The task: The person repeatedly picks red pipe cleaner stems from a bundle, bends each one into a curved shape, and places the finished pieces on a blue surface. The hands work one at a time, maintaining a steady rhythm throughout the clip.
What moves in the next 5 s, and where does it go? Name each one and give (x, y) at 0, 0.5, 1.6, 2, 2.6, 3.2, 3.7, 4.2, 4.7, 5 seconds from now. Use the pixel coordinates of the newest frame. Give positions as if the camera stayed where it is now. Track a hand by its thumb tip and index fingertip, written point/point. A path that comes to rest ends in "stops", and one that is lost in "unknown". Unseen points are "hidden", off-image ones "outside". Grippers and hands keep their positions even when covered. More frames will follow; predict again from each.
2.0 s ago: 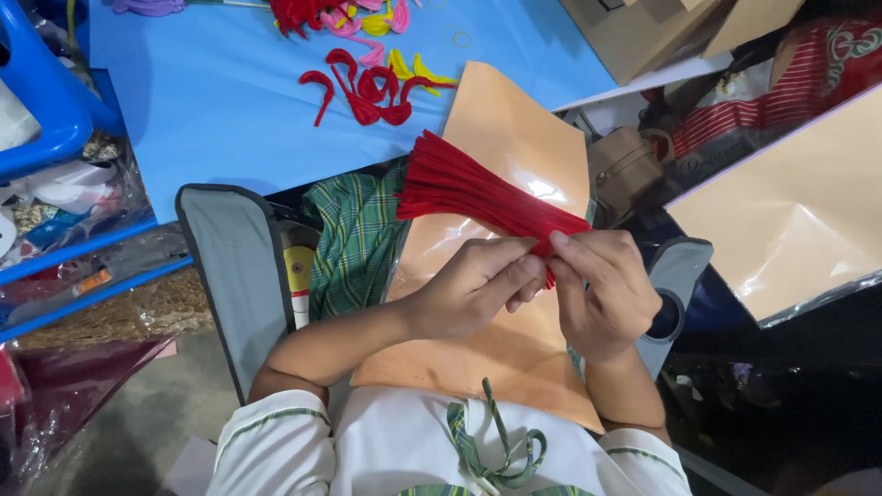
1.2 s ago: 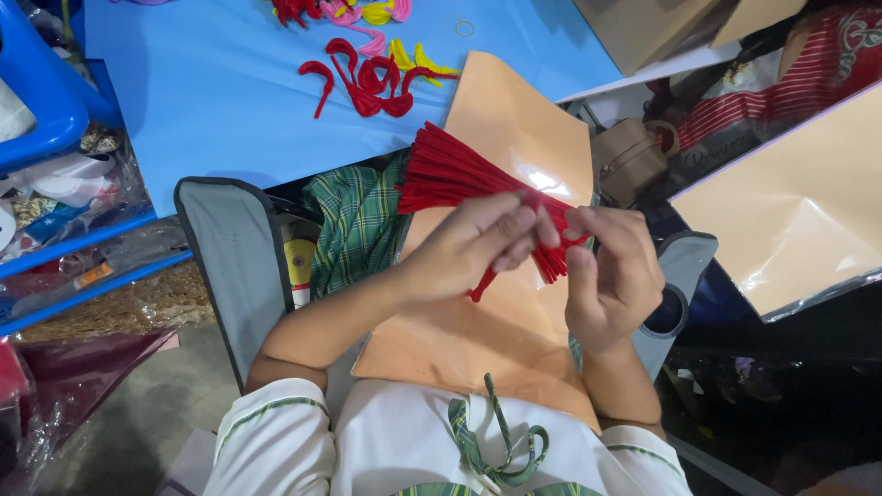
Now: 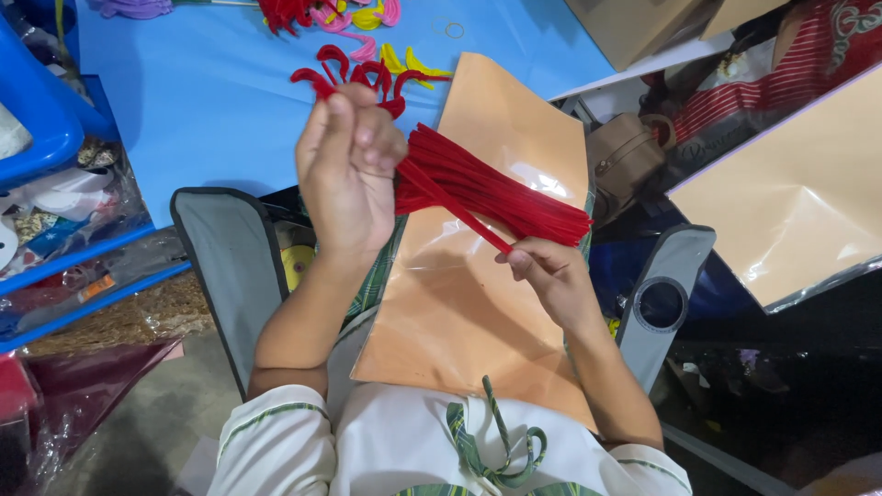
folded red pipe cleaner bunch: (430, 189) (386, 181) (480, 270) (472, 286) (471, 282) (462, 286) (471, 286) (454, 232) (443, 234) (448, 229)
left hand: (339, 98)/(370, 106) (247, 123)/(290, 122) (520, 225)/(519, 255) (515, 239)/(500, 276) (516, 240)/(504, 273) (515, 249)/(505, 286) (509, 264)/(494, 296) (426, 149)/(452, 181) (427, 160)/(450, 184) (437, 172)/(465, 198)
right hand: (513, 253)/(499, 262) (515, 246)/(524, 272) (536, 228)/(537, 216) (525, 234)/(528, 232) (521, 240)/(528, 234) (514, 242)/(512, 235) (516, 250)/(508, 242) (483, 289)/(468, 306) (464, 270)/(467, 217) (470, 249)/(455, 278)

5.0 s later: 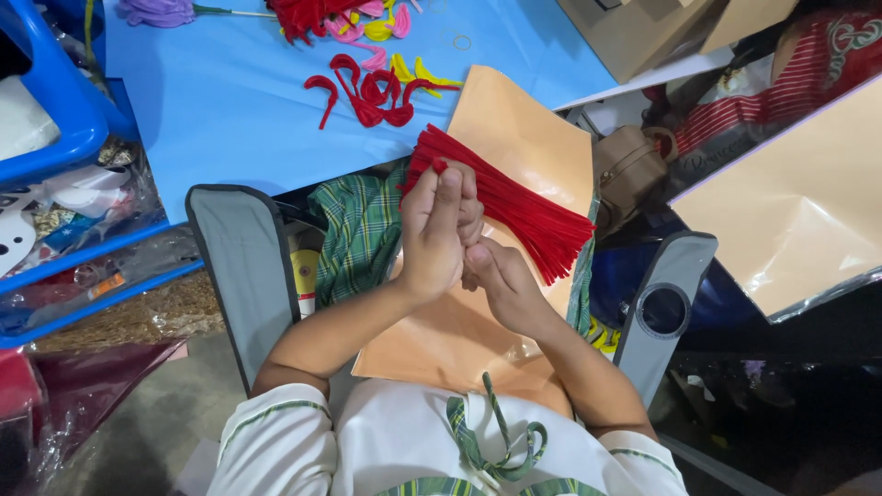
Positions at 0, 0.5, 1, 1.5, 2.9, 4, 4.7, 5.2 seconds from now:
folded red pipe cleaner bunch: (456, 225) (448, 236) (444, 236) (471, 254) (511, 321) (560, 363) (549, 327) (537, 304)
left hand: (447, 168)/(473, 194) (422, 184)/(452, 206) (409, 181)/(439, 198) (458, 199)/(485, 223) (515, 306)/(502, 345) (541, 365)/(518, 393) (537, 325)/(549, 361) (537, 315)/(529, 323)
right hand: (476, 246)/(462, 275) (478, 271)/(472, 298) (471, 266)/(474, 309) (511, 272)/(508, 263) (545, 306)/(527, 302) (599, 350)/(580, 347) (593, 308)/(571, 310) (580, 285)/(560, 286)

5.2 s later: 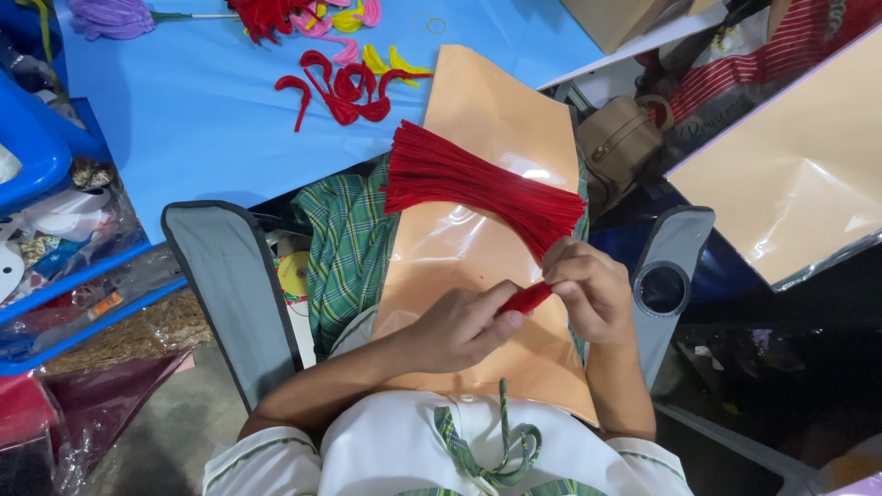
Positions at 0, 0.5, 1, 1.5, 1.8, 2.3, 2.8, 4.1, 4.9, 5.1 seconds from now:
folded red pipe cleaner bunch: (521, 302) (519, 288) (523, 300) (509, 224) (510, 218) (517, 220) (550, 210) (520, 224) (510, 232) (500, 239)
single long red pipe cleaner: hidden hidden hidden hidden hidden hidden hidden (501, 229) (537, 235) (542, 238)
left hand: (521, 313)/(516, 321) (515, 303)/(502, 296) (509, 308)/(510, 335) (495, 245)/(480, 260) (494, 231)/(488, 255) (497, 227)/(501, 258) (432, 161)/(438, 157) (481, 233)/(479, 235) (474, 223)/(485, 220) (471, 223)/(481, 225)
right hand: (562, 281)/(542, 282) (546, 271)/(533, 269) (553, 274)/(534, 280) (505, 238)/(507, 232) (507, 224)/(504, 225) (515, 226)/(509, 231) (553, 211)/(548, 209) (516, 241)/(532, 215) (527, 242)/(540, 218) (528, 241)/(519, 211)

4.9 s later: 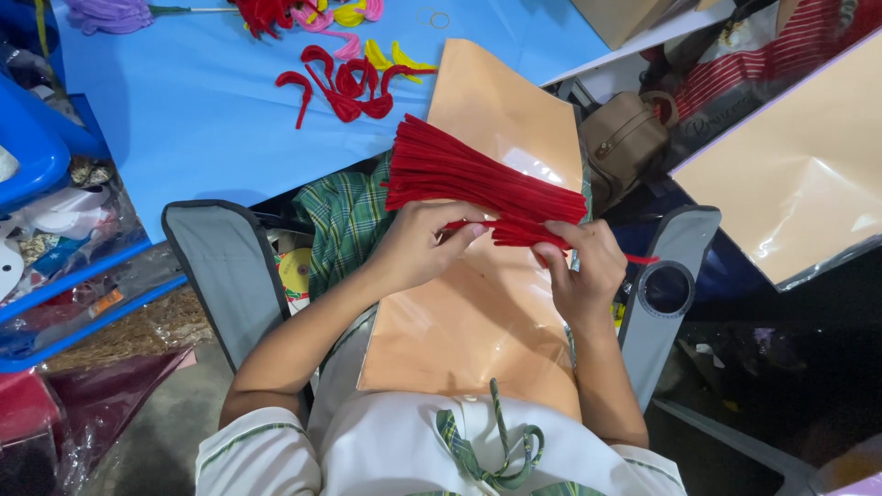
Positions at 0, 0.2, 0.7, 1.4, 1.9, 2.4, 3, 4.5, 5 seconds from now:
folded red pipe cleaner bunch: (518, 234) (508, 242) (509, 258) (497, 249) (490, 264) (493, 275) (474, 287) (486, 273) (494, 253)
single long red pipe cleaner: (546, 238) (552, 242) (538, 250) (502, 225) (489, 230) (511, 259) (500, 295) (471, 214) (464, 209)
left hand: (482, 226)/(492, 223) (479, 226)/(489, 228) (453, 231)/(461, 235) (398, 189)/(412, 178) (369, 181)/(380, 177) (393, 186)/(405, 161) (480, 227)/(492, 218) (428, 172)/(444, 177) (418, 166)/(434, 169)
right hand: (535, 245)/(549, 221) (537, 245)/(528, 214) (518, 245)/(514, 239) (541, 252)/(529, 229) (595, 271)/(593, 274) (634, 274)/(616, 267) (547, 254)/(544, 239) (471, 263)/(472, 214) (492, 251)/(475, 249)

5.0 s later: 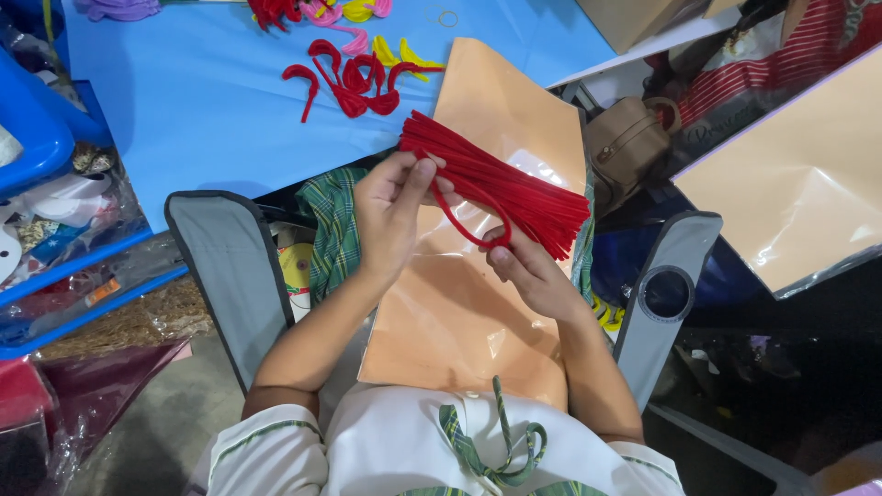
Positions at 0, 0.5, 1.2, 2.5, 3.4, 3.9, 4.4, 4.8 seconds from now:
folded red pipe cleaner bunch: (498, 251) (505, 252) (481, 262) (496, 246) (499, 230) (477, 261) (497, 262) (474, 306)
single long red pipe cleaner: (470, 205) (457, 196) (446, 199) (462, 147) (558, 118) (595, 231) (547, 269) (566, 373)
left hand: (426, 160)/(441, 164) (418, 152)/(435, 166) (415, 148)/(434, 166) (437, 71)/(463, 90) (517, 208)/(515, 226) (512, 259)/(505, 277) (494, 260)/(491, 259) (497, 316)/(487, 327)
right hand: (495, 248)/(478, 246) (503, 245)/(492, 263) (476, 249)/(472, 273) (506, 261)/(504, 283) (479, 247)/(478, 266) (529, 239)/(523, 230) (524, 268)/(528, 292) (520, 327)/(521, 320)

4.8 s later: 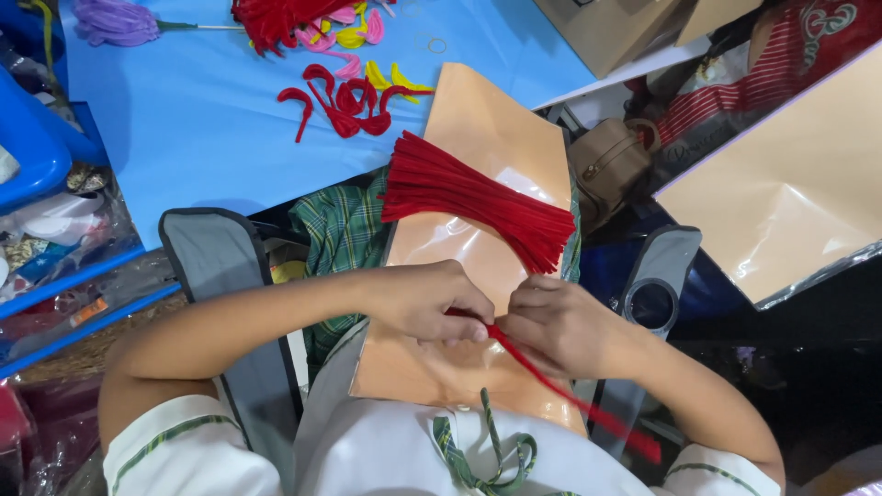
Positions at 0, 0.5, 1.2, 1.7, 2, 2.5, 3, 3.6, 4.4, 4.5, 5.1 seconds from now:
folded red pipe cleaner bunch: (464, 321) (480, 279) (464, 302) (471, 283) (470, 294) (488, 275) (474, 261) (485, 258) (459, 269) (460, 270) (485, 258)
single long red pipe cleaner: (554, 386) (525, 309) (534, 329) (526, 311) (528, 309) (521, 263) (483, 204) (452, 179) (392, 206) (378, 210) (427, 197)
left hand: (486, 331)/(477, 342) (464, 287)/(475, 279) (481, 311)/(476, 326) (481, 289)/(478, 291) (489, 303)/(485, 317) (486, 288)/(484, 282) (495, 229)/(487, 251) (496, 233)/(520, 241) (470, 227)/(521, 248) (468, 227)/(519, 241) (459, 216)/(460, 185)
right hand: (508, 340)/(510, 334) (500, 278)/(517, 307) (492, 310)/(502, 316) (505, 275)/(510, 303) (504, 296)/(503, 293) (507, 272)/(519, 296) (511, 256)/(507, 252) (483, 262)/(463, 279) (464, 287)/(457, 315) (460, 287)/(452, 308) (491, 280)/(479, 308)

